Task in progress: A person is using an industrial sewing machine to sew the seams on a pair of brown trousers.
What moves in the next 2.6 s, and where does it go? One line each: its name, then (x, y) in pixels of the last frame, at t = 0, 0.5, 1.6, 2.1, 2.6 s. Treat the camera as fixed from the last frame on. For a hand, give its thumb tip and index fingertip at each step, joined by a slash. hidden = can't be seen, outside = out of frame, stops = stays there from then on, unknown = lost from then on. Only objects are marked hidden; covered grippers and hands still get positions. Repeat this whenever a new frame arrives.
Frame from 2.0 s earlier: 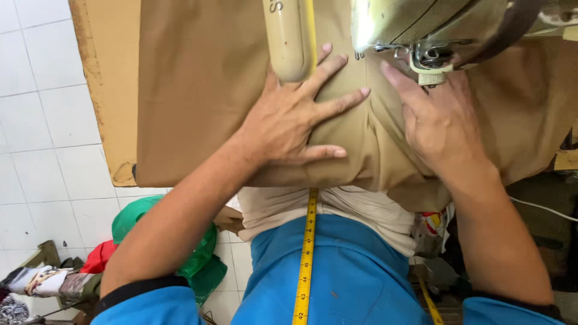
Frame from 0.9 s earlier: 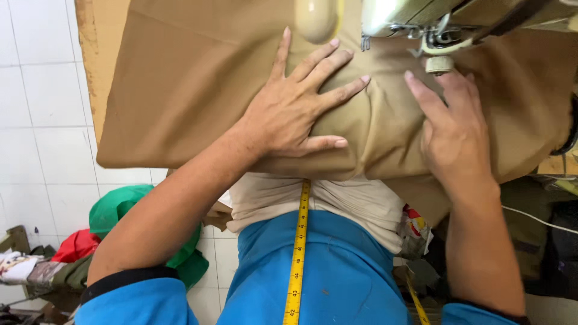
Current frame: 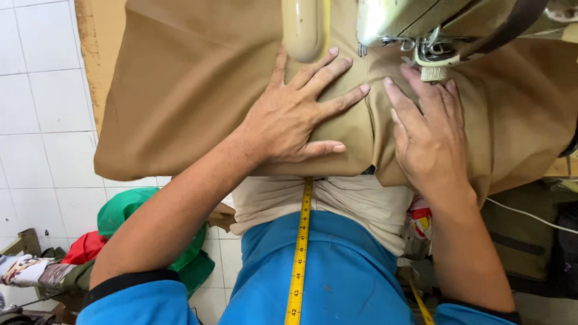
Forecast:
brown trousers: (343, 86) (337, 77) (333, 52) (327, 39) (285, 41)
left hand: (347, 149)/(366, 86) (328, 135)/(367, 72) (323, 148)/(356, 88) (311, 128)/(352, 70) (335, 145)/(351, 81)
right hand: (399, 112)/(389, 81) (418, 78)/(399, 53) (417, 102)/(379, 80) (425, 92)/(377, 67) (429, 107)/(391, 76)

